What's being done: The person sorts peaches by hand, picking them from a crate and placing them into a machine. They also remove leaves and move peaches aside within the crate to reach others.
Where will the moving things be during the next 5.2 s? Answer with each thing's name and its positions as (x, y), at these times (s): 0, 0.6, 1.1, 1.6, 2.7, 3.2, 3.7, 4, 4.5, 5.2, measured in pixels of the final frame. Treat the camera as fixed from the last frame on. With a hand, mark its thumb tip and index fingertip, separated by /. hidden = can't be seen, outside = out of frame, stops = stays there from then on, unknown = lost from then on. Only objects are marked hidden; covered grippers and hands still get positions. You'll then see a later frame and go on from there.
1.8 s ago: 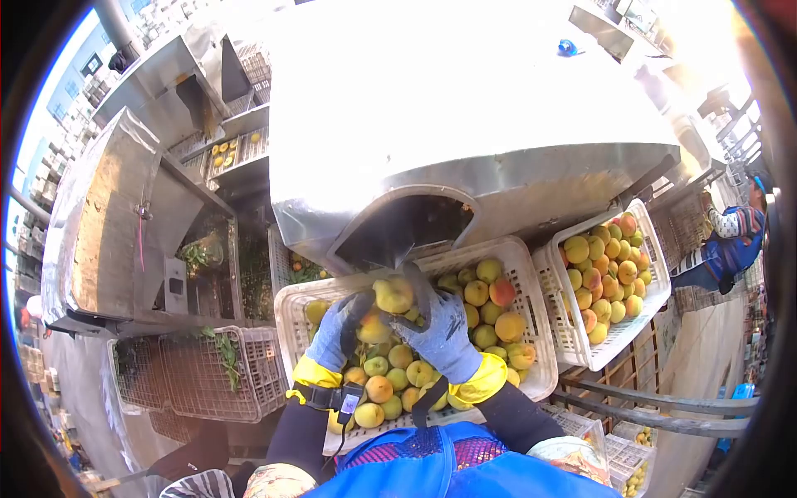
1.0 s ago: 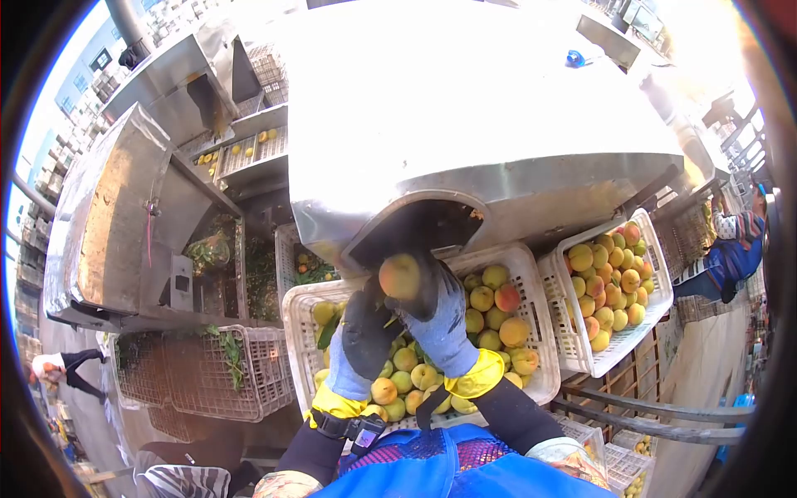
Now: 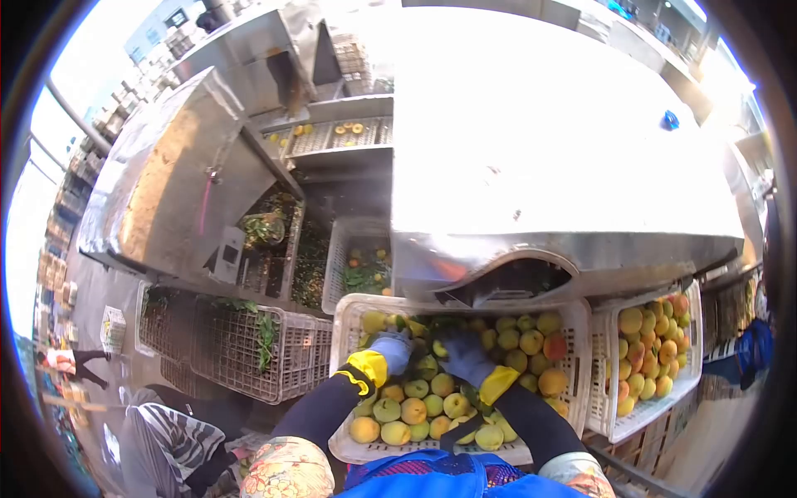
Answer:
yellow-green peach: (441, 347) (469, 350) (476, 318) hidden hidden hidden hidden hidden hidden hidden
yellow peach: hidden (436, 348) (427, 334) (435, 331) (479, 297) hidden hidden hidden hidden hidden
sprig of green leaves: hidden hidden hidden hidden hidden (453, 333) (459, 352) (462, 363) (303, 265) hidden
bunch of green leaves: (476, 394) (476, 394) (476, 394) (476, 394) (476, 394) (476, 394) (476, 394) (476, 394) (477, 398) (369, 330)
left hand: (404, 360)/(413, 345) (414, 339)/(440, 332) (401, 330)/(429, 318) (410, 316)/(441, 313) (458, 361)/(458, 335) (428, 379)/(435, 359) (445, 344)/(444, 323) (436, 368)/(439, 358) (336, 278)/(320, 250) (427, 375)/(432, 361)
right hand: (440, 354)/(436, 332) (456, 366)/(483, 329) (456, 336)/(498, 295) (462, 308)/(483, 277) (464, 312)/(500, 269) (473, 333)/(481, 305) (450, 337)/(459, 327) (468, 378)/(470, 371) (486, 390)/(486, 377) (397, 358)/(383, 319)

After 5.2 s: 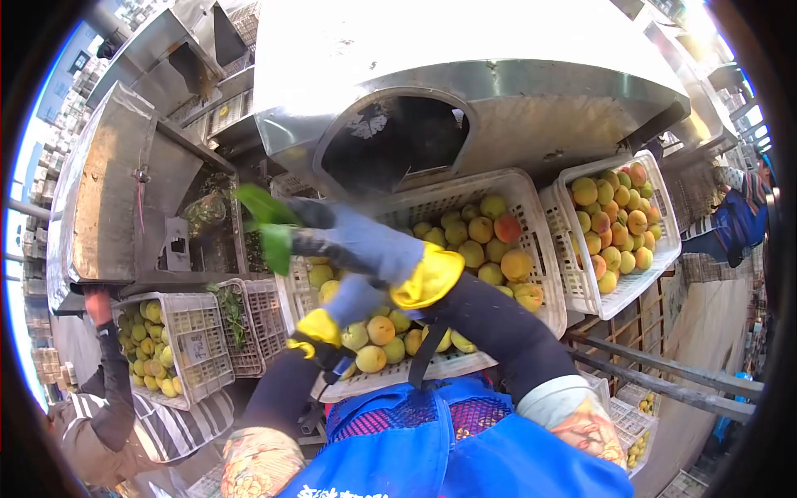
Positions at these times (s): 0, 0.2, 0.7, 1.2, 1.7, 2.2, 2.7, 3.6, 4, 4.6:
pale yellow-green peach: hidden hidden (444, 257) (398, 267) (386, 239) (387, 160) hidden hidden hidden hidden
green peach: hidden hidden hidden (361, 281) (361, 259) (361, 233) (374, 213) hidden hidden hidden
yellow peach: hidden hidden hidden hidden hidden hidden hidden (435, 289) (398, 243) (389, 180)
yellow peach with orange blush: hidden hidden hidden hidden hidden hidden hidden hidden (359, 252) (339, 234)
left hand: (376, 285)/(378, 269) (261, 225)/(242, 211) (436, 279)/(426, 260) (368, 265)/(373, 245) (366, 250)/(367, 232) (395, 253)/(367, 207) (367, 251)/(360, 219) (409, 273)/(406, 249) (335, 256)/(368, 233) (307, 242)/(348, 209)
right hand: (308, 249)/(292, 221) (390, 249)/(376, 220) (444, 272)/(442, 238) (383, 292)/(395, 228) (370, 270)/(400, 201) (376, 173)/(395, 136) (361, 249)/(381, 206) (450, 286)/(438, 271) (386, 270)/(401, 212) (386, 205)/(405, 146)

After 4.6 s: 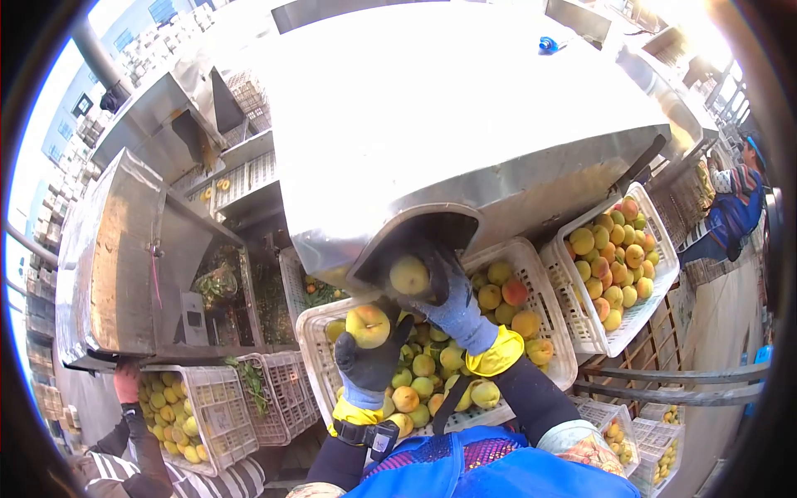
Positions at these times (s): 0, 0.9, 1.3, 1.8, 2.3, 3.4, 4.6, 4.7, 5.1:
yellow peach with orange blush: (367, 325) (401, 275) hidden hidden hidden hidden hidden hidden hidden
pale green peach: hidden hidden hidden (427, 311) (407, 320) hidden hidden hidden hidden
yellow peach: hidden hidden hidden (406, 350) (384, 338) hidden hidden hidden hidden
golden yellow peach: hidden hidden hidden hidden hidden hidden (411, 315) (409, 299) hidden
yellow-green peach: hidden hidden hidden hidden hidden hidden (375, 332) (375, 329) (382, 315)
left hand: (340, 335)/(373, 301) (397, 340)/(390, 322) (406, 376)/(417, 353) (410, 348)/(408, 332) (394, 336)/(386, 313) (428, 360)/(424, 330) (350, 338)/(382, 310) (350, 335)/(387, 308) (369, 314)/(394, 298)
right hand: (407, 295)/(420, 242) (401, 296)/(413, 256) (422, 325)/(405, 312) (424, 331)/(421, 291) (401, 344)/(416, 294) (406, 267)/(409, 243) (399, 342)/(419, 286) (400, 324)/(420, 268) (401, 246)/(397, 222)

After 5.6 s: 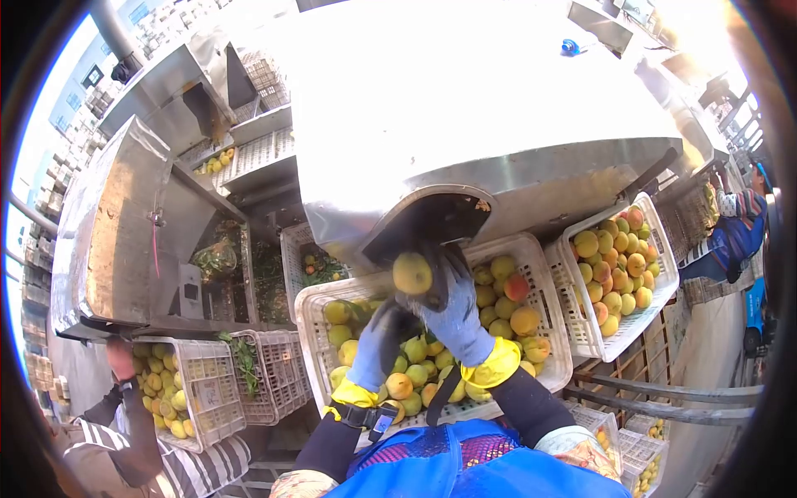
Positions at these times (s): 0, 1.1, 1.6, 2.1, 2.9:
golden yellow peach: hidden (416, 311) (415, 283) hidden hidden
yellow-orange peach: hidden (379, 315) (372, 309) (382, 292) (410, 279)
left hand: (404, 321)/(406, 301) (349, 316)/(386, 294) (347, 313)/(374, 281) (417, 318)/(398, 287) (384, 303)/(382, 287)
right hand: (400, 297)/(426, 247) (407, 338)/(422, 282) (400, 311)/(426, 253) (407, 240)/(429, 211) (402, 298)/(425, 250)

